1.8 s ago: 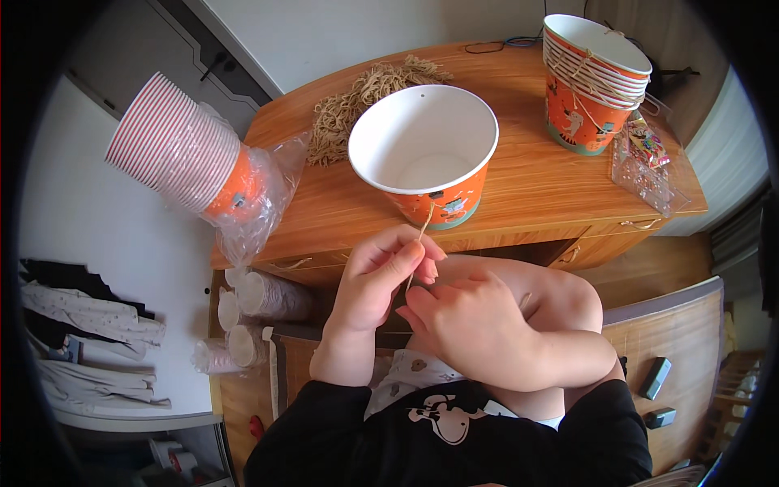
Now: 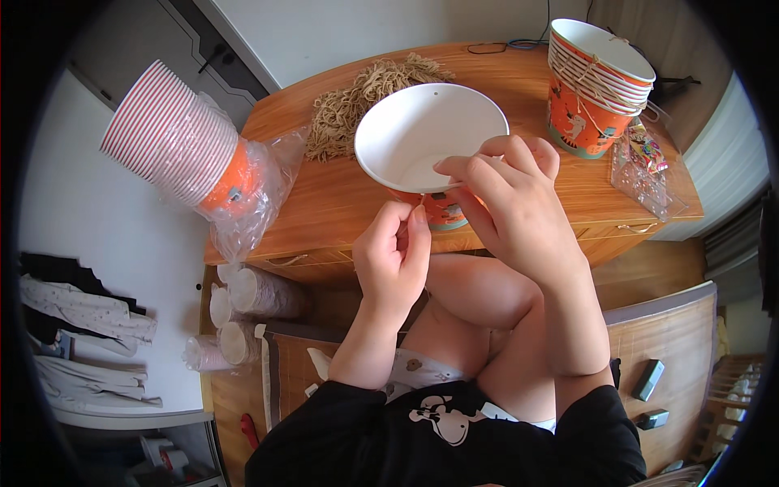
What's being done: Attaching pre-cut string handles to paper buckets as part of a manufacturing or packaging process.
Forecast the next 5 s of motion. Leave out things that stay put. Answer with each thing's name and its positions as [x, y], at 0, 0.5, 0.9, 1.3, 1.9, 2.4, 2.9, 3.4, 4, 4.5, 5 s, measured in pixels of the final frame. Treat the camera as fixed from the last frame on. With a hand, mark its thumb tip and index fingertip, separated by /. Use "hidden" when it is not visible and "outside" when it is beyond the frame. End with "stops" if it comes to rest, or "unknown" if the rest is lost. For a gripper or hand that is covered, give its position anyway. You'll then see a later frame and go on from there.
orange paper bucket with white interior: [432, 152] [431, 153] [429, 153] [434, 154] [435, 152] [448, 150] [449, 150] [444, 151] [438, 148] [440, 153] [441, 154]
tan string handle: [421, 209] [417, 210] [418, 207] [422, 201] [419, 206] [422, 208] [430, 229] [433, 246] [425, 266] [422, 257] [421, 265]
left hand: [420, 211]/[418, 222] [412, 210]/[410, 223] [414, 206]/[412, 216] [419, 207]/[419, 209] [388, 212]/[420, 214] [410, 208]/[429, 208] [424, 215]/[428, 205] [417, 219]/[423, 208] [418, 220]/[413, 211] [417, 219]/[414, 208] [419, 230]/[414, 214]
right hand: [463, 193]/[449, 171] [461, 196]/[444, 173] [460, 183]/[446, 157] [437, 182]/[414, 169] [426, 249]/[419, 237] [434, 240]/[447, 237] [435, 260]/[445, 252] [443, 237]/[444, 220] [425, 218]/[421, 200] [432, 222]/[423, 205] [435, 233]/[427, 216]

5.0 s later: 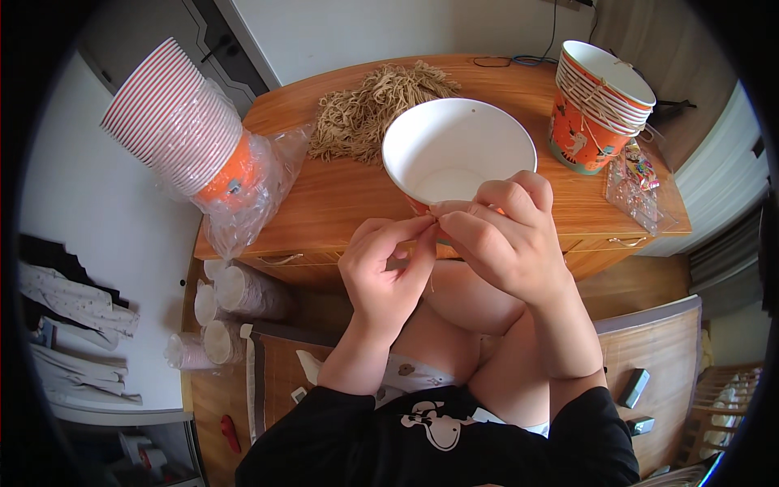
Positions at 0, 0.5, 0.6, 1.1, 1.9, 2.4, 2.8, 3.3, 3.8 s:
tan string handle: [432, 268] [434, 269] [434, 272] [436, 268] [456, 263] [466, 251] [459, 246] [458, 245] [448, 252]
left hand: [428, 234]/[425, 217] [429, 229]/[425, 218] [431, 227]/[426, 218] [429, 221]/[432, 214] [439, 223]/[447, 200] [446, 219]/[455, 206] [439, 212]/[447, 197] [454, 222]/[456, 212] [447, 209]/[444, 190]
right hand: [447, 237]/[445, 220] [454, 233]/[458, 216] [453, 231]/[458, 212] [457, 224]/[466, 201] [463, 229]/[467, 213] [482, 252]/[509, 205] [483, 250]/[509, 211] [458, 253]/[487, 230] [468, 319]/[485, 294]

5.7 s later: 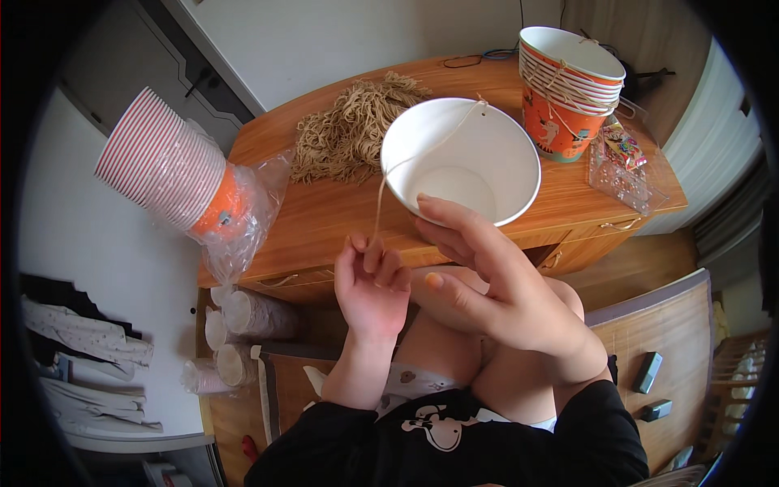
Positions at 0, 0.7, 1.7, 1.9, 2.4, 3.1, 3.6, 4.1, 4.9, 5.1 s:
orange paper bucket with white interior: [460, 166] [454, 167] [454, 167] [454, 167] [454, 167] [444, 171] [450, 170] [458, 160] stops
tan string handle: [386, 178] [478, 237] [489, 181] [490, 182] [471, 167] [412, 203] [411, 200] [492, 172] [481, 198] [479, 198]
left hand: [348, 238]/[357, 243] [329, 233]/[357, 257] [410, 270]/[432, 292] [418, 272]/[433, 283] [413, 263]/[415, 261] [408, 208]/[402, 216] [408, 204]/[409, 212] [402, 201]/[419, 218] [408, 213]/[415, 209] [412, 216]/[415, 208]
right hand: [441, 278]/[430, 206] [483, 263]/[477, 255] [436, 277]/[420, 260] [437, 278]/[420, 264] [426, 253]/[403, 246] [439, 175]/[412, 146] [420, 187]/[395, 163] [424, 243]/[400, 231] [438, 253]/[426, 243] [437, 257]/[424, 250]

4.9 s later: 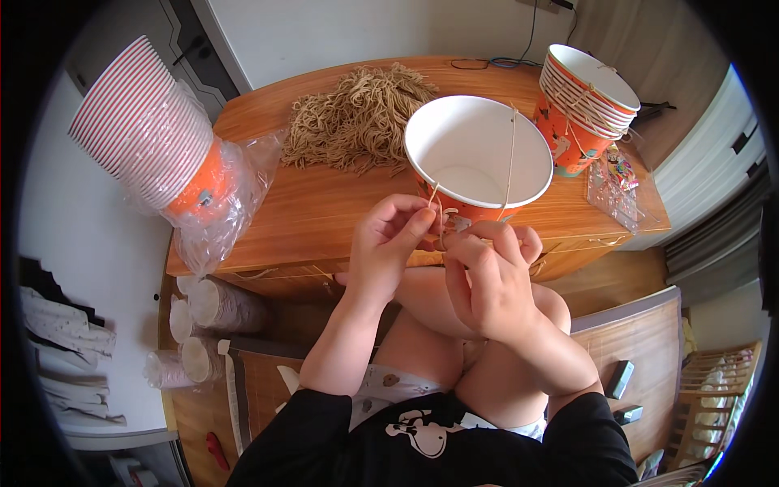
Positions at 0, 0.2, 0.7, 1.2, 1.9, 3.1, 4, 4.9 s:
tan string handle: [505, 205] [502, 204] [502, 167] [500, 158] [499, 141] [499, 143] [495, 154] [491, 177]
left hand: [425, 211]/[430, 208] [429, 215]/[431, 207] [424, 215]/[431, 203] [425, 212]/[433, 203] [424, 207]/[426, 199] [424, 212]/[419, 203] [429, 226]/[429, 209] [436, 203]/[448, 192]
right hand: [454, 256]/[449, 245] [450, 260]/[444, 252] [466, 231]/[465, 226] [461, 228]/[467, 225] [443, 206]/[446, 191] [445, 206]/[450, 193] [449, 221]/[446, 200] [466, 232]/[498, 230]

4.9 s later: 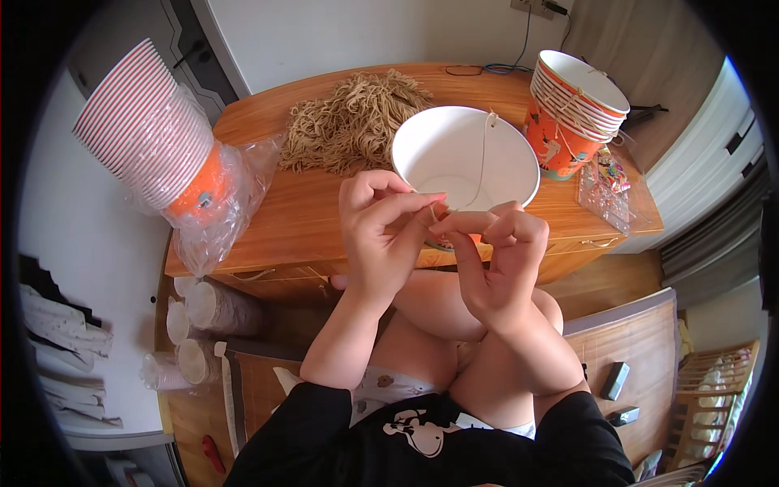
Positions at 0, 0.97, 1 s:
left hand: [428, 206]/[439, 195] [438, 226]/[443, 213] [439, 226]/[444, 214]
right hand: [457, 234]/[487, 230] [460, 231]/[487, 211] [461, 232]/[490, 215]

